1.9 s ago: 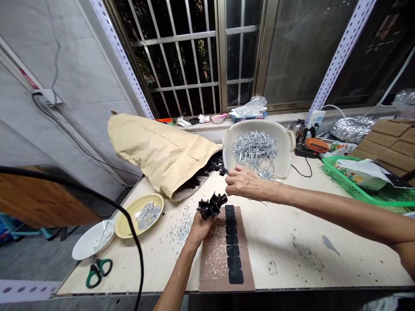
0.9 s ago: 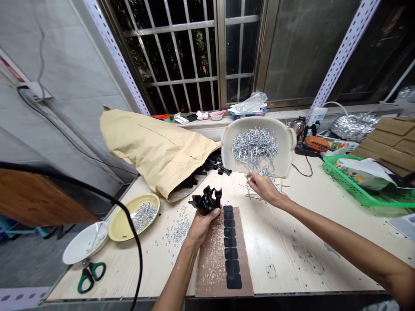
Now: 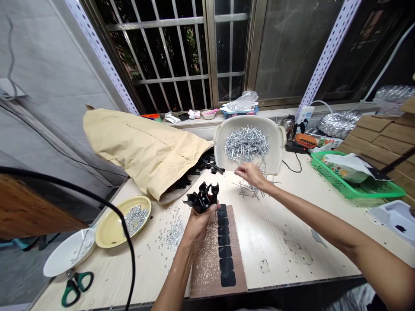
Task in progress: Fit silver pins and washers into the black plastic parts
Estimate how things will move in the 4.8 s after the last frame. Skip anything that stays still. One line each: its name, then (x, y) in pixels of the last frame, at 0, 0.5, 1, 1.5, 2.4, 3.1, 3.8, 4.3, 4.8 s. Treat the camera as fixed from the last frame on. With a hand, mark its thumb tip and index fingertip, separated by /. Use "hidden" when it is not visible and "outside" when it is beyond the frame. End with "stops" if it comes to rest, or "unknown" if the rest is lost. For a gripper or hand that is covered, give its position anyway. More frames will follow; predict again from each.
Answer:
bunch of black plastic parts: (202, 198) (197, 198) (207, 191) (202, 189) (210, 193) (213, 199) (205, 188) (217, 187) (214, 187)
silver pin: hidden (232, 176) (212, 175) hidden hidden hidden hidden hidden hidden
silver pin: hidden hidden hidden hidden (227, 173) (208, 188) hidden hidden hidden
silver pin: hidden hidden hidden hidden hidden hidden (241, 188) (222, 162) (211, 175)
left hand: (216, 206)/(213, 198) (212, 204)/(209, 199) (222, 199)/(218, 197) (217, 196)/(214, 194) (218, 199)/(216, 193) (218, 202)/(217, 197) (214, 197)/(210, 198) (225, 198)/(221, 195) (224, 197)/(221, 193)
right hand: (235, 173)/(236, 175) (235, 175)/(234, 178) (213, 176)/(212, 170) (236, 176)/(235, 176) (232, 166)/(231, 153) (213, 186)/(208, 181) (244, 187)/(244, 190) (224, 162)/(225, 151) (213, 174)/(211, 166)

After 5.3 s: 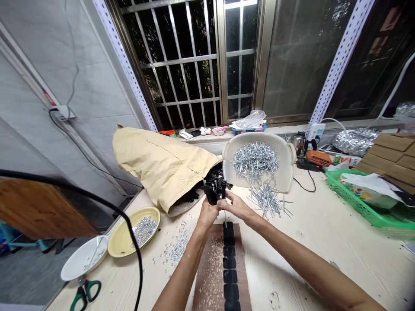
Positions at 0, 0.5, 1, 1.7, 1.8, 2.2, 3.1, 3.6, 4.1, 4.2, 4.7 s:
bunch of black plastic parts: (217, 189) (222, 186) (217, 186) (219, 182) (223, 188) (230, 183) (226, 185) (222, 193) (234, 187) (237, 187) (239, 189)
left hand: (227, 201)/(222, 195) (229, 196)/(226, 189) (217, 190)/(217, 188) (217, 188)/(219, 185) (218, 188)/(217, 183) (218, 190)/(218, 192) (223, 195)/(220, 189) (222, 199)/(218, 197) (212, 191)/(210, 188) (209, 191)/(207, 190) (210, 194)/(208, 197)
right hand: (219, 199)/(218, 189) (226, 188)/(223, 184) (219, 188)/(220, 180) (215, 191)/(214, 189) (217, 190)/(215, 187) (222, 191)/(221, 190) (221, 186)/(220, 182) (215, 195)/(215, 187) (224, 189)/(224, 186) (225, 189)/(226, 186) (227, 190)/(230, 189)

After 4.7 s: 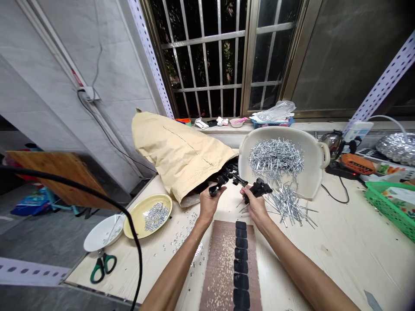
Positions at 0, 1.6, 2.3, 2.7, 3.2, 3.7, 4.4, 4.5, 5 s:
black plastic part with pin: hidden (254, 201) (251, 251) (248, 214) (242, 221) (249, 231) (286, 221) (295, 218) (349, 218)
left hand: (226, 190)/(223, 193) (205, 184)/(201, 199) (261, 245)/(260, 223) (195, 218)/(197, 221) (196, 216)/(198, 218) (217, 214)/(217, 212) (221, 216)/(223, 216) (218, 213)/(220, 212) (204, 221)/(204, 219)
right hand: (244, 188)/(246, 187) (252, 204)/(259, 200) (243, 208)/(239, 213) (242, 208)/(241, 204) (231, 217)/(227, 213) (229, 220)/(221, 214) (274, 212)/(268, 204) (286, 212)/(281, 204) (336, 208)/(330, 200)

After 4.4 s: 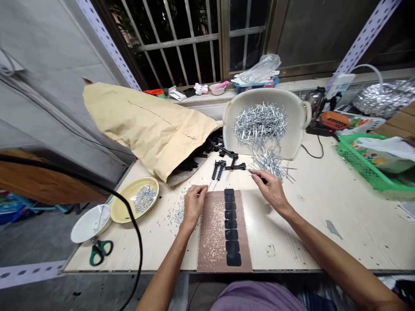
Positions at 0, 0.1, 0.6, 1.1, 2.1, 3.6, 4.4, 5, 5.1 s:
black plastic part with pin: (265, 181) (273, 177) (318, 168) (310, 176) (296, 196) (282, 206) (279, 199) (272, 199) (271, 202)
left hand: (205, 188)/(208, 187) (202, 186)/(204, 185) (190, 195)/(189, 194) (257, 179)/(258, 183) (255, 176)/(253, 179) (233, 185)/(233, 183) (231, 192)/(230, 192) stops
right hand: (254, 175)/(249, 169) (264, 173)/(260, 167) (308, 162)/(303, 156) (301, 170)/(296, 167) (268, 187)/(259, 180) (244, 192)/(237, 186) (241, 194)/(240, 194) (235, 196)/(236, 196) (235, 196)/(235, 196)

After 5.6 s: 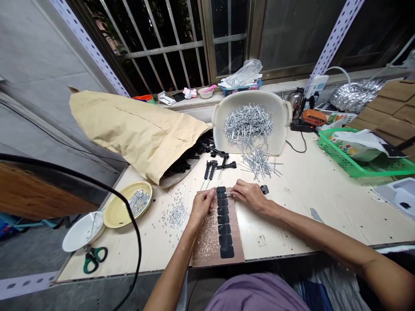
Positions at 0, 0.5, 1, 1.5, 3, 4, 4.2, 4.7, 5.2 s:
black plastic part with pin: (260, 190) (254, 194) (253, 198) (256, 194) (270, 199) stops
black plastic part with pin: (207, 169) (207, 169) (207, 169) (207, 169) (202, 174) (233, 186) (235, 186) (237, 195) (255, 185)
left hand: (216, 190)/(219, 194) (208, 195)/(211, 193) (208, 195)/(210, 193) (208, 195)/(211, 194) (179, 196)/(182, 199) (195, 190)/(196, 189) (196, 190)/(197, 188) (201, 192)/(202, 192) (207, 197)/(205, 191)
right hand: (233, 191)/(234, 192) (233, 208)/(234, 211) (230, 204)/(232, 208) (232, 205)/(236, 205) (195, 173)/(191, 172) (204, 190)/(204, 190) (206, 190)/(206, 190) (209, 192)/(210, 194) (230, 191)/(231, 192)

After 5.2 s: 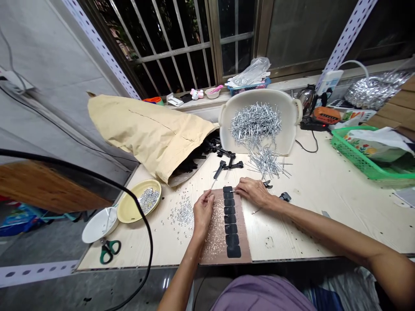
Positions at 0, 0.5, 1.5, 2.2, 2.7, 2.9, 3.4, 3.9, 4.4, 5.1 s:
black plastic part with pin: (263, 185) (264, 197) (262, 199) (267, 192) (245, 189) stops
black plastic part with pin: (219, 169) (219, 169) (219, 169) (219, 169) (217, 171) (211, 154) (252, 179) (237, 187) (243, 193) (241, 194)
left hand: (214, 196)/(212, 190) (214, 196)/(214, 191) (214, 196)/(213, 192) (212, 196)/(212, 192) (188, 196)/(191, 192) (203, 185)/(206, 182) (216, 179)/(217, 183) (215, 181)/(218, 183) (221, 186)/(223, 186) (224, 191)/(225, 190)
right hand: (237, 190)/(237, 191) (238, 205)/(239, 208) (236, 211)/(238, 213) (245, 192)/(247, 193) (206, 178)/(207, 180) (207, 150)/(204, 149) (238, 176)/(234, 171) (228, 186)/(221, 182) (233, 191)/(228, 188) (233, 193)/(231, 193)

